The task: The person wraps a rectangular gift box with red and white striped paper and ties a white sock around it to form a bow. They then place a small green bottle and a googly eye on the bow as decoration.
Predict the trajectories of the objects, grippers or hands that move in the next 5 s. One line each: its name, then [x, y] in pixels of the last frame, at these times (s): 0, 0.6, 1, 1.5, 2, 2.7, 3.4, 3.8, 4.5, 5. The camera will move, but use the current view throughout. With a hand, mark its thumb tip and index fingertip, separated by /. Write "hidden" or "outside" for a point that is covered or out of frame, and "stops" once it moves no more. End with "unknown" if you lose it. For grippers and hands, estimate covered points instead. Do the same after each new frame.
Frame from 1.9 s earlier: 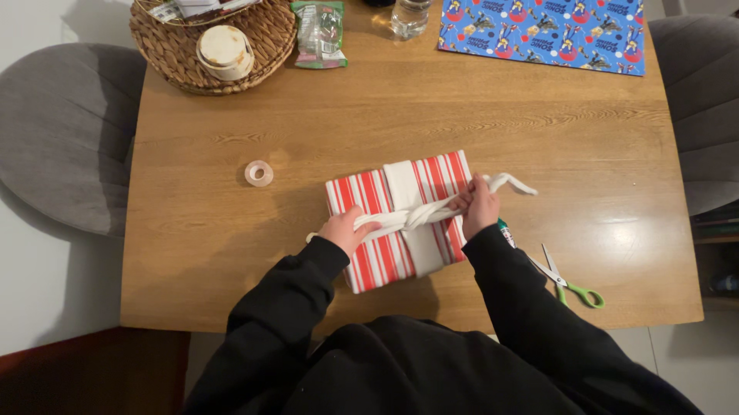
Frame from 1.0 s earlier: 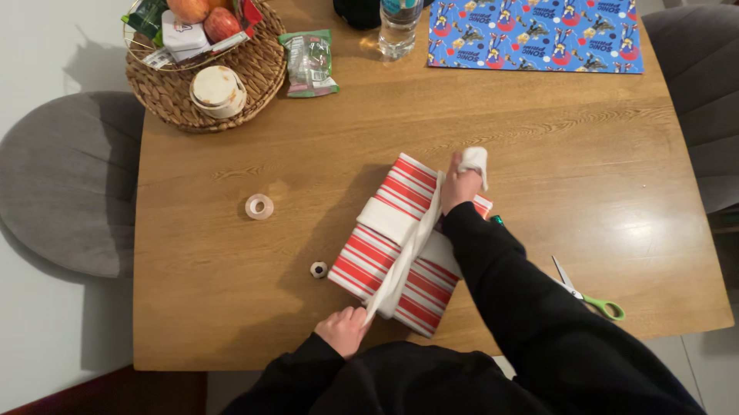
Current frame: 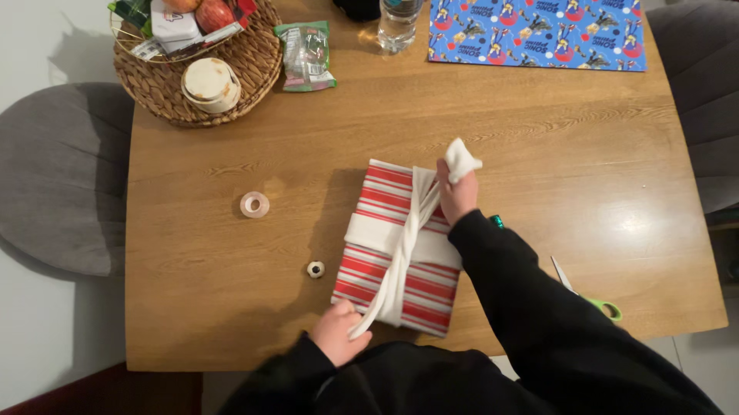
white fabric ribbon: [405, 242] [424, 245] [408, 251] [401, 241] [404, 239] [403, 240] [413, 237] [407, 237] [408, 233] [409, 231]
left hand: [368, 337]/[357, 333] [433, 269]/[417, 208] [413, 252]/[429, 232] [402, 246]/[396, 233] [393, 238]/[394, 227] [383, 229]/[383, 213] [404, 242]/[408, 229] [400, 231]/[409, 228] [407, 236]/[398, 226] [408, 240]/[402, 216]
right hand: [440, 165]/[443, 164] [458, 248]/[458, 229] [436, 235]/[425, 207] [426, 242]/[431, 218] [426, 221]/[429, 216] [441, 227]/[441, 223] [432, 245]/[420, 242] [413, 256]/[418, 220] [417, 252]/[421, 243] [419, 242]/[420, 226]

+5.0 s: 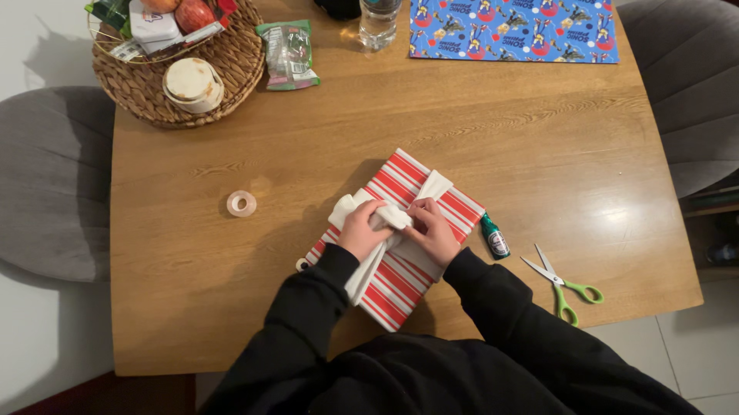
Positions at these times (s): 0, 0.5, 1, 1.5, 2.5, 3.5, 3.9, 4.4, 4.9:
white fabric ribbon: [393, 219] [399, 221] [405, 232] [407, 230] [402, 227] [408, 236] [406, 236] [401, 234] [408, 245]
left hand: [392, 229]/[386, 205] [400, 226]/[393, 220] [395, 234]/[383, 227] [403, 222]/[381, 217] [374, 236]/[363, 234] [405, 245]/[395, 233] [406, 254]/[396, 225] [404, 228]/[401, 227] [412, 239]/[413, 236]
right hand: [403, 230]/[404, 214] [414, 231]/[418, 223] [421, 230]/[413, 237] [431, 199]/[421, 207] [423, 200]/[420, 209] [424, 215]/[423, 221] [426, 213]/[422, 217] [413, 237]/[419, 230] [429, 245]/[445, 234]

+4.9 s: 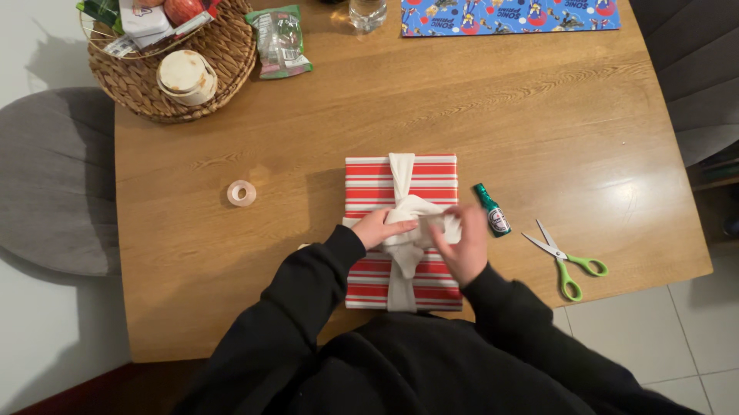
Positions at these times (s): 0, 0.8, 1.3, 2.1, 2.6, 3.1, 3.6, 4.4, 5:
red and white striped gift box: [403, 232] [405, 231] [401, 230] [402, 234] [402, 234] [401, 225] [399, 217] [394, 213] [397, 210]
white fabric ribbon: [409, 228] [408, 228] [401, 230] [410, 239] [405, 230] [404, 224] [399, 217] [387, 214] [385, 213]
left hand: [413, 222]/[414, 219] [408, 194]/[407, 193] [408, 258]/[385, 213] [421, 231]/[423, 203] [392, 277]/[382, 254] [353, 272]/[340, 258] [350, 233]/[317, 212] [382, 229]/[378, 235] [380, 254]/[373, 267]
right hand: [429, 227]/[445, 215] [426, 310]/[436, 306] [429, 281]/[434, 275] [462, 224]/[473, 211] [474, 190]/[463, 176] [438, 180]/[439, 160] [458, 197]/[473, 182] [383, 228]/[359, 211] [393, 226]/[361, 208]

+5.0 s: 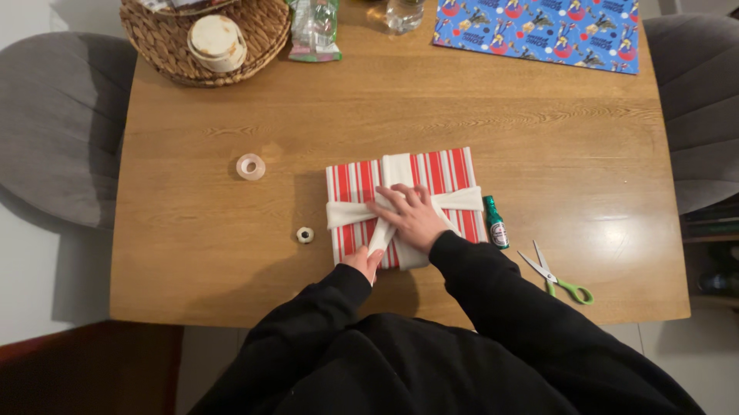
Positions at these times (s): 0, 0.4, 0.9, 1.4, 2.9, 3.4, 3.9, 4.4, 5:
white fabric ribbon: [393, 212] [427, 216] [429, 217] [432, 220] [397, 201] [394, 192] [397, 195] [397, 195] [397, 203]
small green bottle: hidden hidden hidden hidden [371, 158] [358, 156] [349, 159] stops
small black and white googly eye ball: [305, 235] [305, 235] [305, 235] [305, 235] [305, 235] [305, 235] [307, 234] [371, 182] [355, 184]
left hand: [379, 252]/[370, 264] [416, 242]/[424, 208] [426, 222]/[432, 210] [429, 237]/[430, 238] [364, 198]/[357, 186] [361, 195]/[357, 182] [308, 246]/[302, 226] [372, 194]/[365, 174] [345, 200]/[342, 193]
right hand: [399, 225]/[371, 202] [441, 230]/[457, 216] [466, 247]/[472, 252] [452, 250]/[464, 239] [375, 169]/[375, 149] [366, 180]/[359, 144] [453, 162]/[449, 154] [395, 173]/[387, 168] [356, 180]/[351, 173]

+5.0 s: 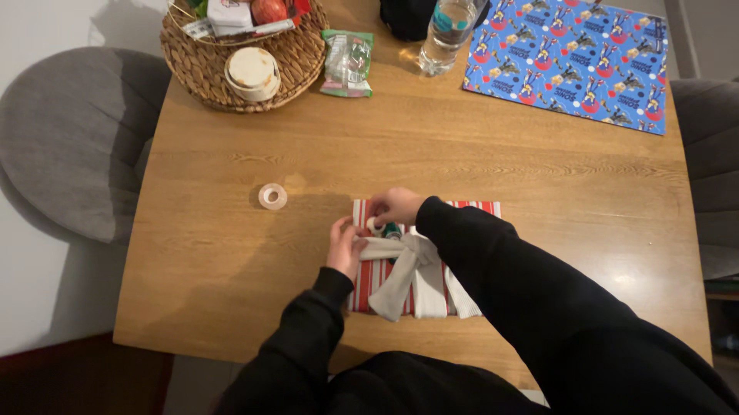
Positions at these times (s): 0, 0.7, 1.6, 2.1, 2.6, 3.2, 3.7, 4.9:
red and white striped gift box: [426, 258] [425, 255] [386, 174] [404, 201] [413, 211] [418, 245] [417, 247] [418, 255]
white fabric ribbon: [416, 247] [418, 245] [383, 176] [399, 201] [407, 207] [413, 243] stops
small green bottle: [390, 231] [390, 231] [346, 151] [368, 165] [380, 178] [384, 217] stops
small black and white googly eye ball: [374, 224] [375, 231] [334, 170] [353, 188] [362, 190] [365, 229] stops
left hand: [364, 240]/[362, 234] [353, 264]/[344, 251] [326, 216]/[314, 196] [339, 233]/[331, 213] [348, 244]/[342, 216] [353, 288]/[340, 257] [351, 291]/[345, 261] [173, 252]/[220, 218]
right hand: [378, 222]/[373, 214] [501, 206]/[503, 202] [456, 176]/[449, 165] [470, 214]/[466, 208] [479, 237]/[477, 221] [486, 277]/[487, 253] [484, 284]/[485, 269] [665, 263]/[607, 231]

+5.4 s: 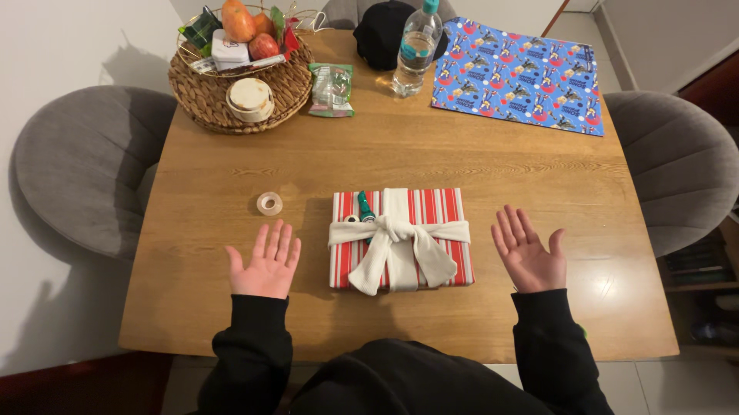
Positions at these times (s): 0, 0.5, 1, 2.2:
left hand: [223, 246]/[266, 224] [279, 245]/[292, 241] [336, 234]/[336, 234] [330, 243]/[331, 230]
right hand: [566, 228]/[518, 210] [530, 235]/[498, 231] [464, 230]/[459, 228] [469, 240]/[463, 226]

